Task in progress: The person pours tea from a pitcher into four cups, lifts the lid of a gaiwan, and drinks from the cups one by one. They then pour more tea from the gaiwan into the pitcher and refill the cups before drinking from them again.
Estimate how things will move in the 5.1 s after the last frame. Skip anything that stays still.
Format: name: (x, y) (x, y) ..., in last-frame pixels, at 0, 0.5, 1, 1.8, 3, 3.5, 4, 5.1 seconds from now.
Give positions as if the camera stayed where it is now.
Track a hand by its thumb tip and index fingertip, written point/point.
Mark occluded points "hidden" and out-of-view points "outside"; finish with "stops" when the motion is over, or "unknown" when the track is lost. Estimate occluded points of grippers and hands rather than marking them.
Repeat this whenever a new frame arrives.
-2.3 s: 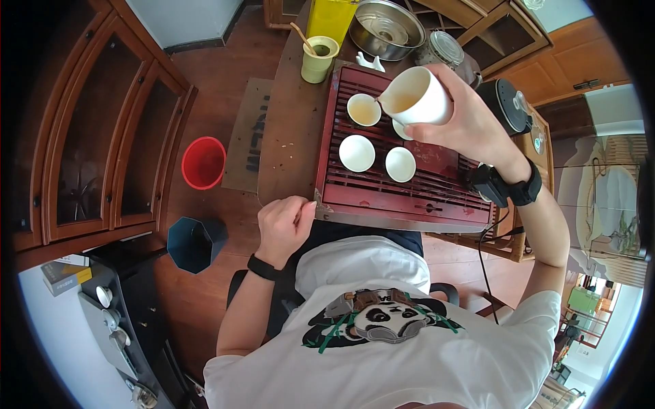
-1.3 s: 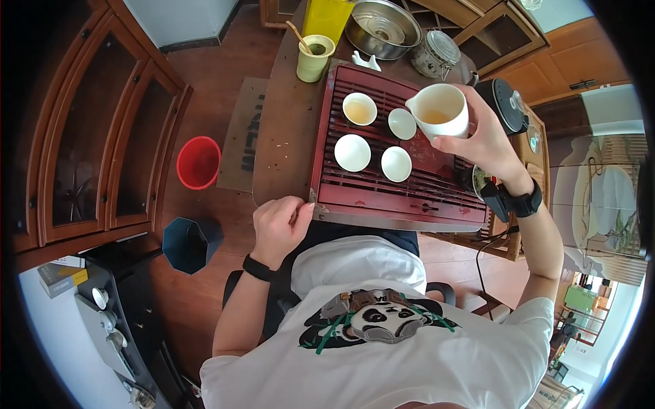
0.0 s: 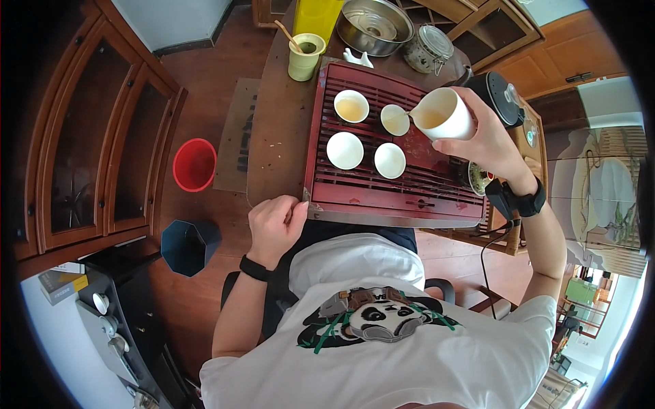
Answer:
white tea pitcher: hidden hidden (442, 115) hidden (393, 136) stops

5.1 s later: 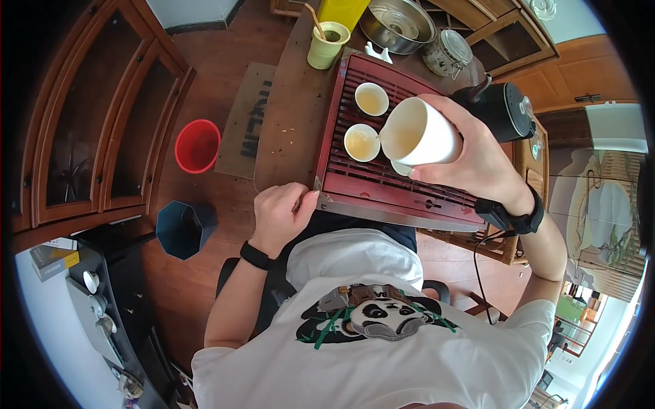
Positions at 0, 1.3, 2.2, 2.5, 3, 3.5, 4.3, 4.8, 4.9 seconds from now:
white tea pitcher: (420, 132) (450, 156) (447, 152) (442, 156) (472, 147) (458, 144) stops
small white teacup: (400, 168) (400, 168) (400, 168) (400, 168) (400, 168) (400, 168) (450, 165) (499, 199) (499, 199)
green gaiwan lid with red knob: (486, 182) (486, 182) (486, 182) (486, 182) (486, 182) (486, 182) (486, 180) (476, 194) (476, 197)
patterned gaiwan bowl: hidden hidden hidden hidden hidden (495, 184) (489, 179) (480, 191) (480, 195)
right hand: (414, 174)/(418, 101) (446, 194)/(449, 129) (443, 187)/(442, 123) (443, 187)/(437, 124) (453, 170)/(479, 128) (437, 157)/(470, 136) (474, 186)/(509, 160) (466, 199)/(495, 175) (467, 204)/(495, 177)

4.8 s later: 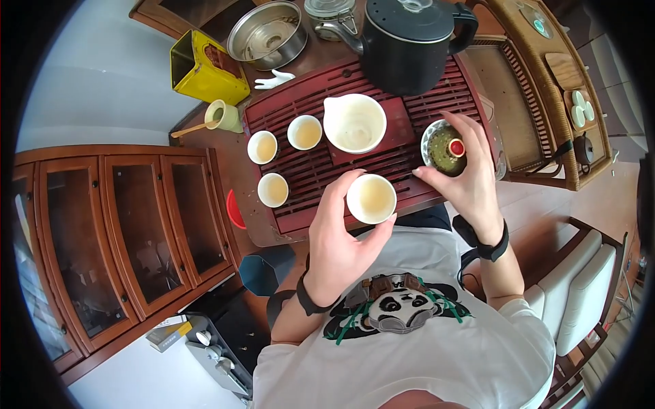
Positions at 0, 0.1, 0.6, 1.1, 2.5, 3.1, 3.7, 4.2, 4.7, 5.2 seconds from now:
small white teacup: (372, 198) (380, 194) (407, 178) (423, 166) (381, 187) (366, 186) (354, 185) (351, 184) (347, 183) (343, 183)
green gaiwan lid with red knob: (448, 149) (448, 154) (455, 151) (489, 140) (453, 155) (451, 152) (457, 151) (448, 152) (458, 145) (445, 153)
left hand: (386, 216)/(359, 171) (392, 211)/(368, 166) (418, 198)/(399, 151) (426, 184)/(423, 136) (394, 201)/(369, 167) unknown
right hand: (423, 170)/(449, 115) (425, 178)/(446, 121) (449, 165)/(446, 140) (488, 143)/(488, 122) (445, 162)/(451, 143) (443, 161)/(445, 141) (451, 159)/(452, 138) (442, 166)/(442, 143) (450, 157)/(451, 137) (444, 169)/(437, 147)

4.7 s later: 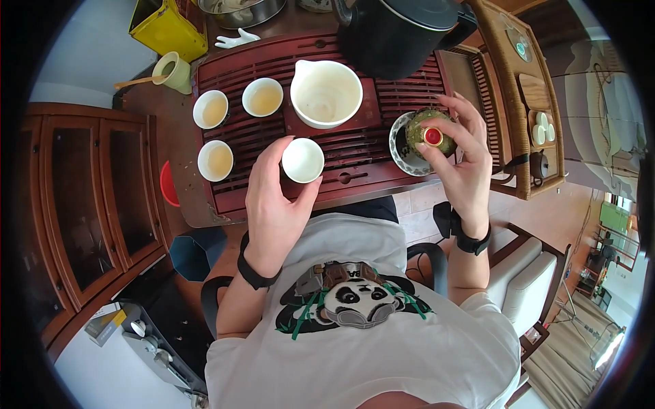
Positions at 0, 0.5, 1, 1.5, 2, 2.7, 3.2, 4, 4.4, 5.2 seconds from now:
small white teacup: (303, 161) (299, 159) (295, 158) (291, 157) stops
green gaiwan lid with red knob: (431, 136) (418, 142) (425, 140) (428, 142) (420, 141) (439, 134) (443, 138) (446, 156) (418, 174) (433, 167)
right hand: (421, 148)/(427, 127) (414, 158)/(414, 134) (417, 155)/(420, 131) (422, 156)/(426, 130) (417, 155)/(415, 133) (440, 142)/(442, 116) (457, 137)/(449, 117) (468, 152)/(451, 134) (435, 179)/(428, 153) (451, 169)/(436, 147)

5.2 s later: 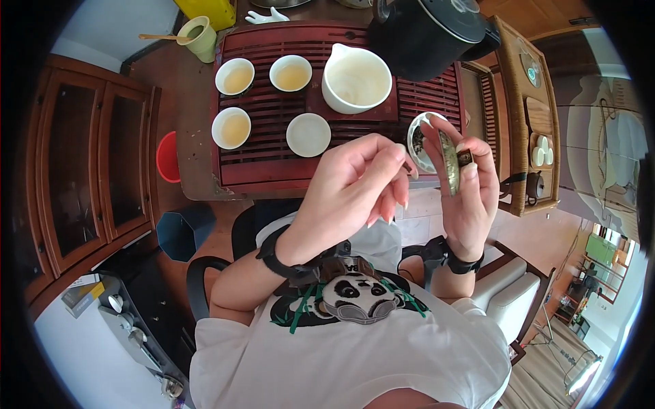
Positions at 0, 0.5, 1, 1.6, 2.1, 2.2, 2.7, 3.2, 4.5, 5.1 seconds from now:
green gaiwan lid with red knob: (451, 162) (472, 155) (465, 156) (469, 155) (472, 155) (471, 154) (475, 151) (479, 152) (481, 154) hidden
left hand: (396, 148)/(404, 173) (210, 150)/(212, 160) (197, 119)/(197, 117) (193, 108)/(197, 120) (191, 123)/(193, 105) (189, 124)/(195, 108) (200, 133)/(199, 108) (218, 151)/(207, 115) (193, 140)/(183, 119) (190, 138)/(183, 103)
right hand: (468, 165)/(456, 144) (497, 159)/(481, 138) (493, 160)/(473, 137) unknown

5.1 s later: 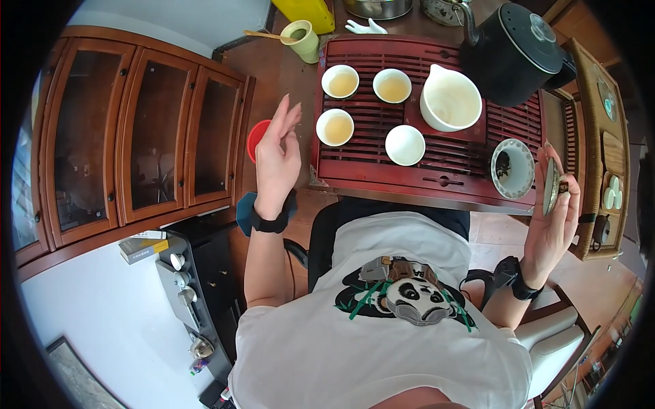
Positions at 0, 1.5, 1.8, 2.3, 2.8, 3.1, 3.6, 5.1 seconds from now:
small white teacup: (335, 128) (454, 164) (499, 163) (521, 155) (404, 129) (340, 127) (348, 139) (402, 142)
small white teacup: (340, 82) (340, 82) (340, 82) (340, 82) (340, 82) (340, 82) (340, 82) (479, 163)
green gaiwan lid with red knob: hidden (563, 186) (568, 191) (573, 195) (556, 184) (561, 184) (565, 200) (564, 201)
left hand: (293, 130)/(289, 98) (455, 194)/(454, 128) (496, 186)/(500, 140) (499, 170)/(538, 151) (407, 153)/(401, 100) (355, 145)/(334, 107) (355, 157)/(341, 118) (476, 193)/(476, 126)

